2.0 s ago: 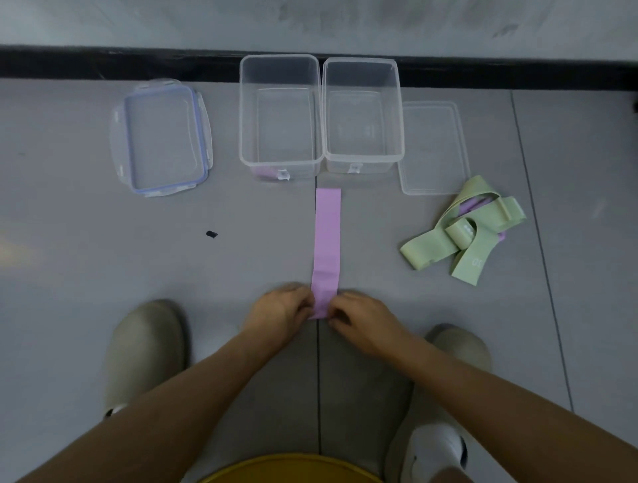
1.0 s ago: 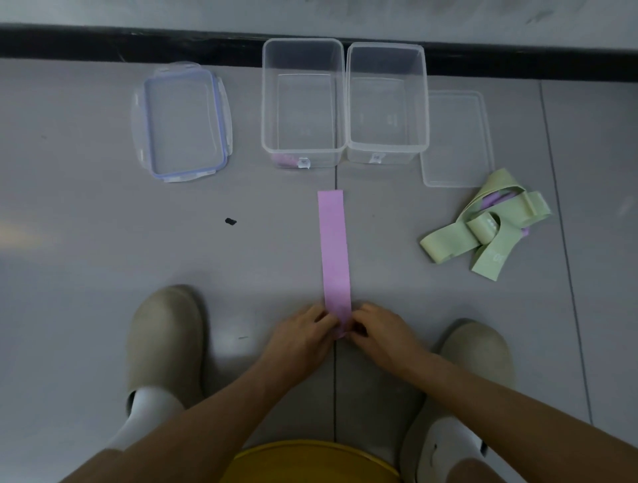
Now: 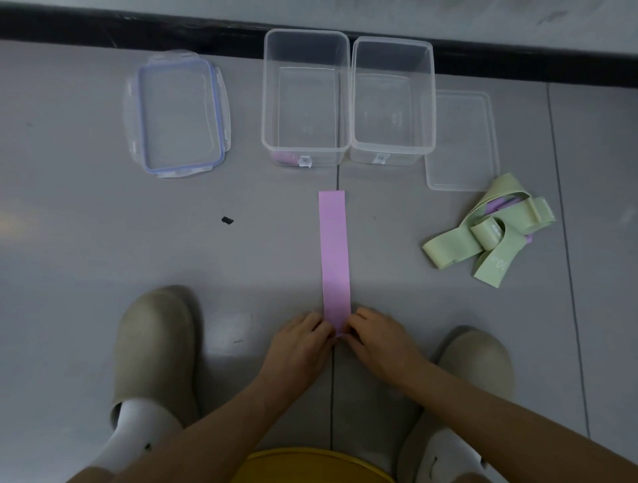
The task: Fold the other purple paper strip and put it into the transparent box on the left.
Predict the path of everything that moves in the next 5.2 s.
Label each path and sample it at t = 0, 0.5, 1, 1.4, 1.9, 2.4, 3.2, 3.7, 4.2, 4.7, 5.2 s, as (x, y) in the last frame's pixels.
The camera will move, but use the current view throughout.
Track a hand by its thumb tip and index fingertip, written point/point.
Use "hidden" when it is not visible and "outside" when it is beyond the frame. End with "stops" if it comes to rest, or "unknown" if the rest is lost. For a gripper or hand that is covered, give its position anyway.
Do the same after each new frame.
purple paper strip: (335, 263) (335, 262) (335, 261) (335, 260) (336, 259) (336, 259) (336, 253) (336, 251) (335, 250) stops
left hand: (335, 338)/(328, 340) (335, 333)/(326, 332) (332, 330)/(327, 329) (333, 327)/(323, 328) (336, 322)/(326, 324) (334, 321)/(328, 320) (335, 309)/(324, 309) (333, 308)/(326, 310) (338, 304)/(330, 304) (337, 303)/(327, 301) (336, 295)/(326, 295)
right hand: (340, 334)/(350, 334) (344, 332)/(350, 332) (343, 331)/(348, 330) (340, 325)/(349, 325) (341, 324)/(348, 322) (344, 326)/(351, 322) (348, 315)/(351, 310) (341, 307)/(354, 310) (346, 307)/(350, 304) (340, 299)/(345, 298) (343, 304)/(346, 297)

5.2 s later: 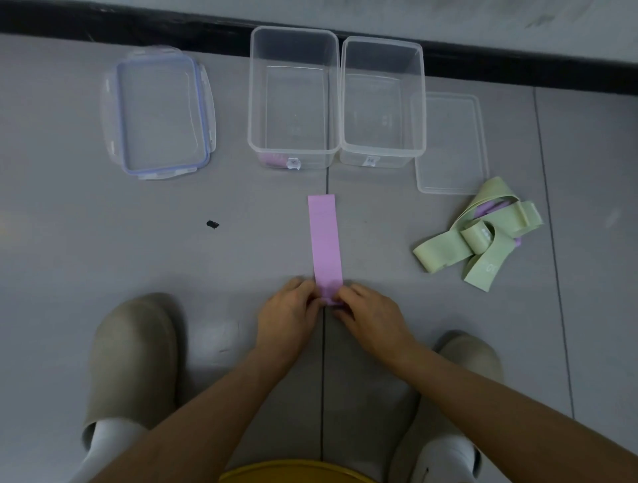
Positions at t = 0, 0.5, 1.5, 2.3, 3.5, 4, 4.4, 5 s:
purple paper strip: (325, 250) (325, 248) (326, 241) (327, 236) (329, 232) (325, 228) (324, 234) (330, 240)
left hand: (326, 301)/(316, 301) (329, 298)/(318, 298) (322, 283)/(316, 284) (318, 272)/(314, 271) (320, 262)/(316, 264) (323, 255)/(318, 255) (324, 263)/(314, 263) (320, 264)/(313, 267)
right hand: (333, 310)/(336, 303) (330, 298)/(338, 297) (339, 282)/(344, 283) (336, 270)/(339, 269) (340, 263)/(342, 263) (339, 260)/(340, 256) (335, 265)/(336, 260) (332, 267)/(337, 262)

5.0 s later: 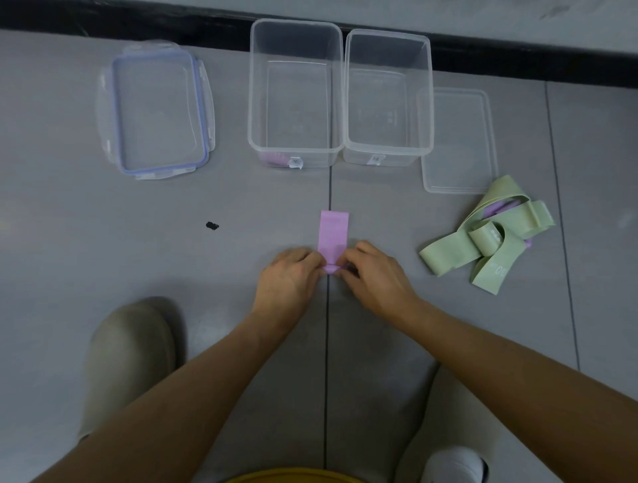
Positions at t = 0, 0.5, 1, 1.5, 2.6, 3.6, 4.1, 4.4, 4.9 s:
purple paper strip: (333, 242) (333, 239) (336, 240) (328, 243) (331, 243) (333, 235) (320, 213) (309, 113) (290, 123)
left hand: (323, 267)/(316, 269) (325, 258)/(323, 254) (320, 262)/(320, 254) (320, 260)/(316, 262) (326, 256)/(319, 251) (323, 237)/(322, 226) (314, 213)/(313, 205) (300, 105)/(302, 103) (265, 126)/(261, 112)
right hand: (336, 270)/(340, 265) (344, 266)/(343, 261) (339, 266)/(345, 258) (340, 263)/(343, 252) (339, 253)/(343, 249) (339, 237)/(336, 225) (326, 215)/(332, 212) (305, 116)/(318, 109) (284, 122)/(300, 122)

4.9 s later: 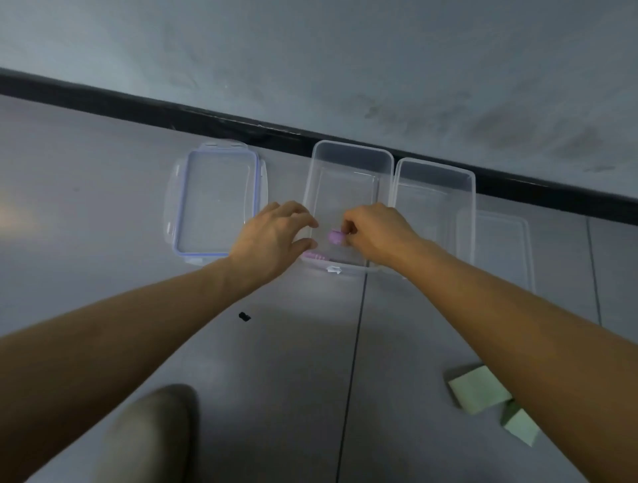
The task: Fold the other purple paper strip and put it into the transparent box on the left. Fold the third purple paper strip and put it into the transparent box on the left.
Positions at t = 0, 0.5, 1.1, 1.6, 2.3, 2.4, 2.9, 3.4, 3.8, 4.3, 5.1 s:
purple paper strip: (337, 237) (343, 257) (347, 265) stops
purple paper strip: (538, 345) (538, 345) (538, 345) (538, 345) (538, 345) (538, 345) (561, 385) outside (553, 365) (403, 363) (371, 356)
left hand: (314, 241)/(312, 225) (309, 259)/(305, 245) (317, 263)/(312, 239) (328, 251)/(325, 230) (537, 356)/(526, 313) (536, 363)/(542, 332) (535, 404)/(565, 379) (543, 399)/(563, 367) (551, 338)/(557, 354) (397, 362)/(395, 327) (359, 333)/(350, 319)
right hand: (332, 238)/(347, 238) (352, 259)/(353, 252) (354, 254)/(348, 259) (357, 237)/(335, 238) (604, 342)/(596, 323) (618, 361)/(611, 346) (567, 392)/(566, 393) outside (583, 391)/(579, 383) (425, 361)/(423, 362) (407, 368)/(408, 361)

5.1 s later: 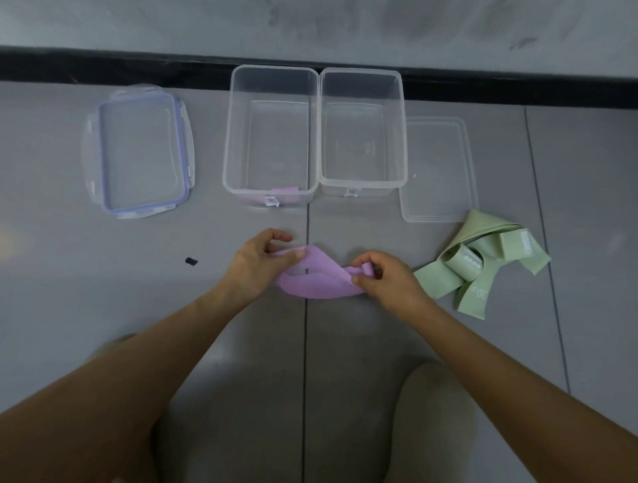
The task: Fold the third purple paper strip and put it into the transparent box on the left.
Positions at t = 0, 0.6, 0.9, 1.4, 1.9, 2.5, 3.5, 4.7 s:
purple paper strip: (321, 275) (316, 268) (313, 272) (309, 268) (339, 280) (338, 304) (336, 294) (332, 297)
left hand: (300, 252)/(292, 242) (266, 271)/(268, 264) (255, 282)/(249, 276) (237, 250)/(232, 253) (332, 247)/(343, 212) (323, 354)/(337, 326) (322, 353)/(321, 308) (323, 385)/(320, 380)
right hand: (355, 278)/(354, 271) (379, 254)/(367, 253) (378, 249)/(380, 236) (377, 271)/(375, 262) (357, 349)/(350, 341) (335, 386)/(337, 374) (340, 388)/(339, 375) (335, 387)/(340, 383)

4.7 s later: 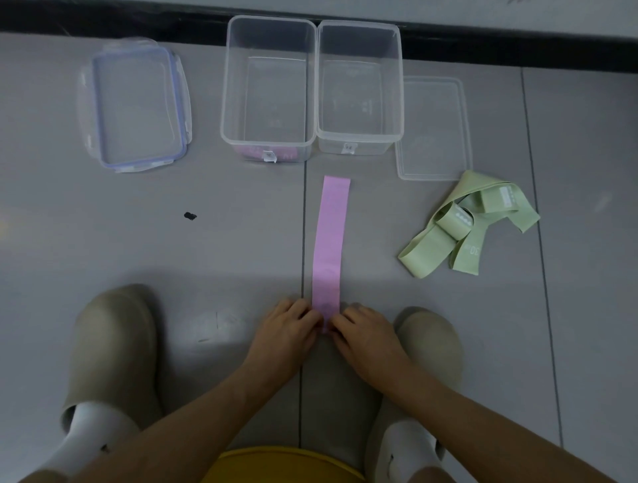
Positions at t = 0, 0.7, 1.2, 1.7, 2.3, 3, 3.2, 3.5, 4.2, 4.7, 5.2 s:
purple paper strip: (329, 253) (329, 250) (329, 249) (328, 249) (331, 246) (331, 243) (331, 242) (332, 242) (331, 240) stops
left hand: (320, 332)/(317, 327) (319, 328)/(316, 325) (320, 320)/(316, 322) (318, 322)/(318, 319) (319, 316)/(315, 314) (321, 309)/(316, 308) (320, 308)/(314, 309) (319, 303)/(314, 305) (320, 305)/(312, 304) (321, 294)/(318, 292) (321, 294)/(315, 293)
right hand: (331, 334)/(335, 330) (328, 321)/(331, 321) (327, 319)/(332, 318) (327, 322)/(331, 315) (328, 310)/(331, 310) (328, 306)/(332, 302) (329, 304)/(333, 304) (333, 300)/(334, 302) (328, 297)/(332, 300) (331, 299)/(335, 295) (329, 289)/(333, 289)

